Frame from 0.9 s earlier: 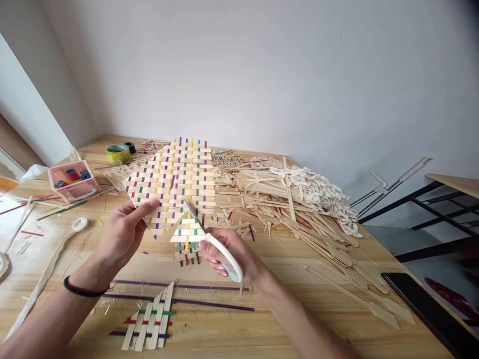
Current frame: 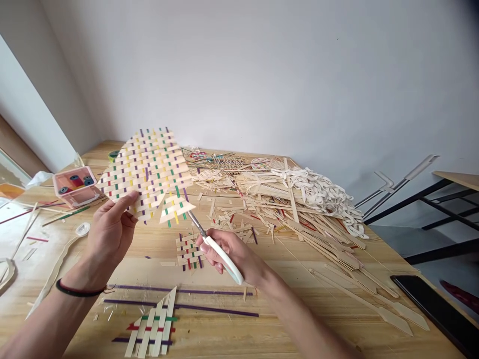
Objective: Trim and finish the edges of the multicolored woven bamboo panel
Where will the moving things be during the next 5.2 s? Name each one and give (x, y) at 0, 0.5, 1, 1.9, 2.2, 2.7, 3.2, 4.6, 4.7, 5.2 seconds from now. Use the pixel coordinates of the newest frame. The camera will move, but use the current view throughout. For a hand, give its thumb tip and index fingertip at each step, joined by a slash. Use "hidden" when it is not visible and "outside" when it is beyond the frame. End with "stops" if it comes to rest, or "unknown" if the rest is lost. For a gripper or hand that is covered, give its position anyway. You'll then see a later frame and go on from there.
multicolored woven bamboo panel: (148, 175) (135, 170) (144, 172) (186, 213) (169, 196) (159, 197) (166, 208) (171, 215) (169, 216) (176, 212)
white-handled scissors: (212, 244) (203, 255) (218, 237) (249, 210) (253, 208) (232, 228) (232, 226) (242, 229) (241, 231) (237, 227)
left hand: (139, 192)/(132, 194) (138, 191)/(128, 189) (146, 196)/(138, 190) (160, 206)/(156, 201) (158, 204)/(148, 195) (151, 207)/(150, 198) (161, 222)/(160, 205) (159, 217)/(156, 196) (157, 216)/(153, 195) (167, 223)/(162, 199)
right hand: (198, 250)/(203, 251) (190, 259)/(192, 264) (199, 235)/(204, 243) (231, 218)/(232, 209) (240, 207)/(232, 208) (219, 227)/(214, 231) (218, 224)/(221, 239) (237, 235)/(227, 240) (238, 241)/(228, 243) (219, 234)/(218, 227)

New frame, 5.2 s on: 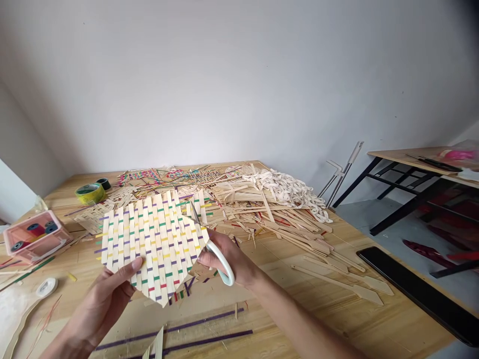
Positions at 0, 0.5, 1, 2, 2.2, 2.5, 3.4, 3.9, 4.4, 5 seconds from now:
multicolored woven bamboo panel: (153, 243) (158, 244) (163, 247) (144, 245) (125, 241) (139, 248) (148, 252) stops
white-handled scissors: (212, 246) (213, 254) (214, 259) (207, 244) (213, 238) (204, 258) stops
left hand: (142, 259)/(138, 232) (148, 257)/(145, 232) (156, 258)/(153, 234) (134, 250)/(133, 233) (118, 244)/(117, 237) (127, 252)/(127, 246) (136, 259)/(139, 258) (136, 258)/(140, 257) (136, 257)/(140, 256) (136, 257)/(137, 254)
right hand: (194, 260)/(196, 250) (190, 266)/(195, 253) (193, 257)/(205, 259) (192, 246)/(198, 252) (199, 241)/(204, 250) (187, 270)/(193, 266) (187, 268)/(200, 270) (187, 265)/(201, 271) stops

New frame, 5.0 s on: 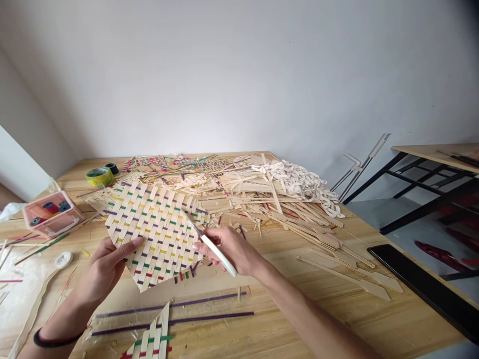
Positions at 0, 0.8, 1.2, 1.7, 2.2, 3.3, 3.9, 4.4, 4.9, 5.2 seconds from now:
multicolored woven bamboo panel: (154, 231) (155, 232) (156, 237) (160, 240) hidden (165, 246) (165, 246) (165, 245) (150, 229) (142, 219)
white-handled scissors: (209, 242) (209, 242) (211, 241) (209, 243) (209, 244) (209, 240) (210, 241) (209, 239) (220, 223) (218, 228)
right hand: (190, 249)/(209, 256) (190, 248)/(204, 253) (192, 251)/(201, 249) (190, 251)/(208, 255) (188, 251)/(210, 259) (191, 246)/(197, 247) (192, 248)/(194, 247) (190, 244)/(202, 250) (203, 223)/(207, 226) (202, 230)/(204, 228)

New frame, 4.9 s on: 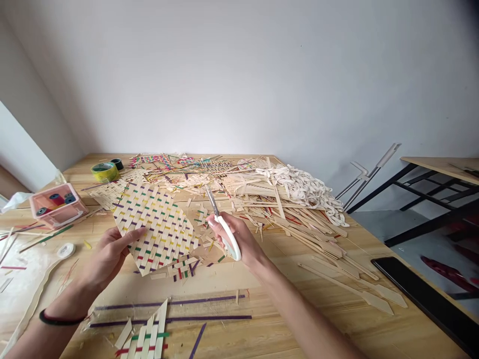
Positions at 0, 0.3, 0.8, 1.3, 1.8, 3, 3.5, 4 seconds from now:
multicolored woven bamboo panel: (153, 225) (145, 215) (157, 238) (158, 240) (156, 243) (155, 244) (153, 246) (152, 249)
white-handled scissors: (222, 223) (220, 228) (215, 240) (212, 246) (212, 249) (209, 250) stops
right hand: (206, 223)/(209, 226) (204, 229)/(206, 228) (199, 247)/(200, 242) (196, 250)/(195, 247) (194, 256)/(193, 250) (192, 259)/(198, 262) (191, 258)/(206, 265) (188, 259)/(207, 268)

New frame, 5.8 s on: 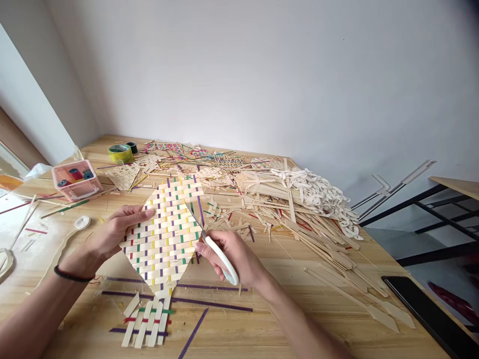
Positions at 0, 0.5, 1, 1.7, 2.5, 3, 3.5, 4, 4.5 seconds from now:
multicolored woven bamboo panel: (163, 233) (167, 239) (168, 239) (167, 239) (155, 229) (167, 246) stops
white-handled scissors: (212, 244) (214, 244) (215, 243) (216, 241) (239, 237) (227, 245) (224, 242) stops
left hand: (155, 213)/(155, 227) (164, 220)/(153, 237) (162, 226)/(154, 238) (162, 219)/(157, 233) (149, 207)/(149, 219) (162, 220)/(146, 237) (166, 219)/(151, 236) (166, 218)/(157, 234) (166, 220)/(149, 237)
right hand: (191, 247)/(206, 260) (196, 245)/(210, 259) (195, 249)/(212, 256) (198, 248)/(214, 255) (225, 245)/(225, 250) (215, 255)/(213, 254) (208, 254)/(217, 256) (204, 247)/(214, 255) (207, 246)/(215, 256)

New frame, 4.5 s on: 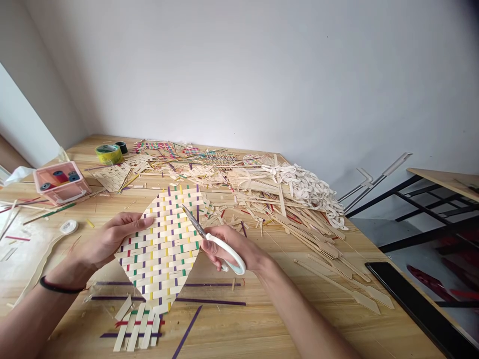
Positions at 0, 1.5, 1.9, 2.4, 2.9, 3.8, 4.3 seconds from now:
multicolored woven bamboo panel: (159, 245) (163, 255) (163, 256) (162, 256) (161, 254) (159, 255) (161, 261)
white-handled scissors: (213, 239) (213, 242) (211, 241) (211, 242) (207, 244) (206, 243) (203, 245)
left hand: (157, 221)/(140, 239) (162, 229)/(144, 249) (162, 229)/(143, 250) (162, 228)/(141, 248) (161, 229)/(145, 247) (158, 227)/(142, 249) (162, 232)/(147, 251)
right hand: (198, 245)/(208, 254) (196, 250)/(210, 258) (193, 250)/(209, 257) (191, 252)/(209, 258) (185, 251)/(207, 263) (186, 252)/(199, 258) (179, 253)/(199, 259)

